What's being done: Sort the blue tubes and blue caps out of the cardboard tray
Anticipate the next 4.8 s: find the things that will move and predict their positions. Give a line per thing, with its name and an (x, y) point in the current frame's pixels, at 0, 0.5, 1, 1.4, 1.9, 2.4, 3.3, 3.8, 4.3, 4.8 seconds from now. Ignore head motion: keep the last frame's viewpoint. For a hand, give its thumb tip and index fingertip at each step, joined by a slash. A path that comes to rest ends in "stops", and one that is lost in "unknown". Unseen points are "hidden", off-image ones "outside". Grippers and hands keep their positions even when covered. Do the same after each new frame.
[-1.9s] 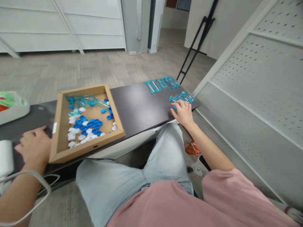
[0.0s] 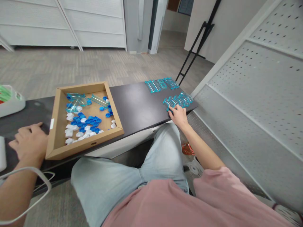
straight clear blue tube: (99, 101) (99, 101) (98, 99) (97, 93) (137, 89) (144, 86) stops
curved clear blue tube: (80, 101) (80, 101) (80, 101) (80, 101) (80, 101) (80, 101) (78, 102) (119, 94) (158, 109) (157, 107)
left hand: (38, 127)/(36, 127) (50, 128)/(40, 125) (54, 125)/(40, 124) (54, 126)/(41, 124) (45, 127)/(39, 126) (46, 127)/(40, 126) (54, 127)/(43, 123) (54, 128)/(41, 125) (40, 127)/(36, 128) (47, 129)/(40, 126)
right hand: (169, 111)/(168, 108) (143, 105)/(139, 102) (101, 106)/(102, 103) (100, 97)/(100, 93) (140, 93)/(140, 94) (145, 91)/(146, 90) (85, 106)/(82, 99) (125, 104)/(121, 94) (159, 116)/(159, 110) (151, 116)/(149, 108)

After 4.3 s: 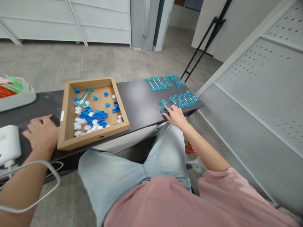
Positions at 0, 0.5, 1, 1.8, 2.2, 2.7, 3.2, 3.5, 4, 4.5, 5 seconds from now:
straight clear blue tube: (84, 98) (84, 98) (85, 96) (141, 89) (146, 85) stops
blue cap: hidden hidden hidden hidden (108, 105) (108, 105) (105, 97) (133, 102) (127, 98) stops
left hand: (51, 119)/(47, 119) (57, 121)/(51, 118) (65, 119)/(53, 116) (58, 120)/(51, 118) (59, 119)/(51, 117) (63, 119)/(50, 117) (62, 119)/(51, 116) (61, 120)/(50, 117) (59, 119)/(50, 116) stops
right hand: (164, 113)/(164, 108) (157, 113)/(155, 105) (85, 106)/(85, 103) (146, 91)/(143, 91) (151, 89)/(148, 90) (116, 98)/(113, 96) (105, 99)/(102, 98) (133, 105)/(131, 102) (135, 106)/(134, 102) (133, 109)/(130, 103) (137, 102)/(135, 99)

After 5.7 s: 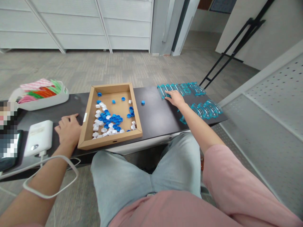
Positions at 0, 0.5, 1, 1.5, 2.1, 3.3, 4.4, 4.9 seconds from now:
blue cap: hidden hidden hidden (138, 91) (145, 103) (144, 106) stops
right hand: (165, 98)/(164, 92) (155, 95)/(154, 89) (127, 110)/(127, 109) (136, 92)/(139, 89) (146, 100)/(146, 99) (147, 98)/(150, 96) (131, 115)/(131, 116) (130, 112)/(129, 115)

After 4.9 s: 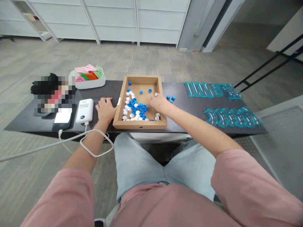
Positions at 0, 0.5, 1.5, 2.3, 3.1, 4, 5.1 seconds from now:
blue cap: (172, 100) (172, 100) (172, 100) (171, 100) hidden (166, 97) (166, 97)
blue cap: hidden (150, 91) (180, 103) (173, 101) hidden (168, 99) (168, 99)
blue cap: hidden hidden hidden hidden (147, 105) (172, 95) (172, 99)
right hand: (154, 104)/(152, 107) (153, 95)/(148, 95) (178, 102)/(179, 102) (167, 103)/(168, 93) (149, 104)/(147, 104) (171, 95)/(176, 95) (144, 111)/(140, 111)

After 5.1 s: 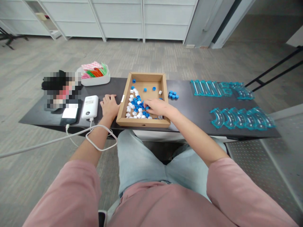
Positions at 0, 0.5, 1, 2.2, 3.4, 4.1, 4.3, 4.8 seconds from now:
blue cap: (144, 105) (184, 85) (180, 94) (177, 92) stops
blue cap: hidden hidden hidden (184, 90) (170, 91) hidden hidden hidden
blue cap: hidden hidden hidden hidden hidden (141, 105) (142, 104) (181, 87)
right hand: (148, 110)/(144, 109) (181, 85)/(183, 84) (179, 89)/(180, 92) (182, 90)/(185, 90) (168, 88)/(168, 85) (145, 109)/(141, 110) (144, 107)/(140, 106) (179, 89)/(182, 87)

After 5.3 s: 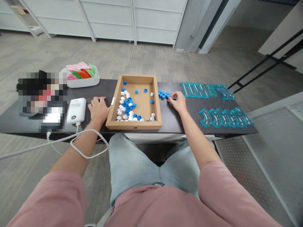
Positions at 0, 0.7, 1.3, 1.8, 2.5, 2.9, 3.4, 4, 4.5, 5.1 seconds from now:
white cap: hidden (128, 114) (138, 100) (165, 104) (165, 112) stops
white cap: hidden hidden hidden hidden hidden (133, 116) (136, 110) (175, 108) (172, 109) (170, 112)
right hand: (170, 98)/(171, 97) (131, 120)/(128, 122) (138, 102)/(136, 100) (163, 106)/(167, 104) (165, 106)/(164, 104) (136, 119)/(133, 120) (136, 112)/(135, 111) (174, 109)/(174, 104) (170, 110)/(173, 109) (164, 111)/(164, 111)

